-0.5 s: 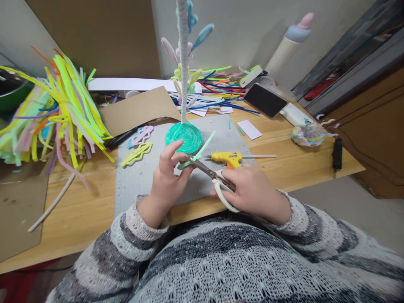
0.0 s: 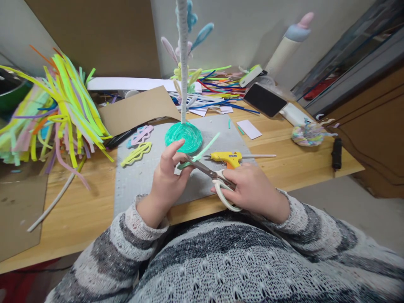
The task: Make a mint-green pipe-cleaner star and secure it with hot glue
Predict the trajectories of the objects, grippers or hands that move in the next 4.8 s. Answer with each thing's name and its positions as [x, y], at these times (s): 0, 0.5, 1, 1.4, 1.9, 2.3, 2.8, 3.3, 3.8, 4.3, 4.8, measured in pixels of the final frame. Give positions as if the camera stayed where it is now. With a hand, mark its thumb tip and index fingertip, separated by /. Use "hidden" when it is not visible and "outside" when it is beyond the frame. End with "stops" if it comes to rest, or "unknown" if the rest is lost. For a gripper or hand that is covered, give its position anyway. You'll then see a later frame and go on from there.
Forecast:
white-handled scissors: [216, 178] [242, 149] [245, 132] stops
mint-green pipe-cleaner star: [187, 163] [192, 163] [194, 160] [198, 163] [202, 167] [166, 144] [183, 150] [198, 160] [210, 157] [213, 161] [214, 159]
short mint-green pipe-cleaner piece: [209, 145] [206, 162] [203, 181] [200, 197] [200, 197] [205, 195] [212, 166] [219, 138] [225, 109] stops
left hand: [191, 165]/[185, 142] [198, 167]/[183, 141] [197, 164]/[178, 137] [198, 163]/[186, 142] [204, 172]/[194, 146] [162, 142]/[151, 135] [183, 149]/[170, 137] [198, 166]/[184, 138] [183, 152]/[178, 157] [190, 157]/[187, 159] [190, 152]/[190, 156]
right hand: [213, 188]/[227, 187] [233, 154]/[241, 164] [224, 155]/[217, 143] [203, 173]/[207, 174] [209, 155]/[210, 162] [207, 193]/[205, 197] [223, 153]/[219, 159] [220, 136]/[215, 111] [214, 165]/[211, 160] [222, 166]/[214, 166] [217, 167]/[215, 161]

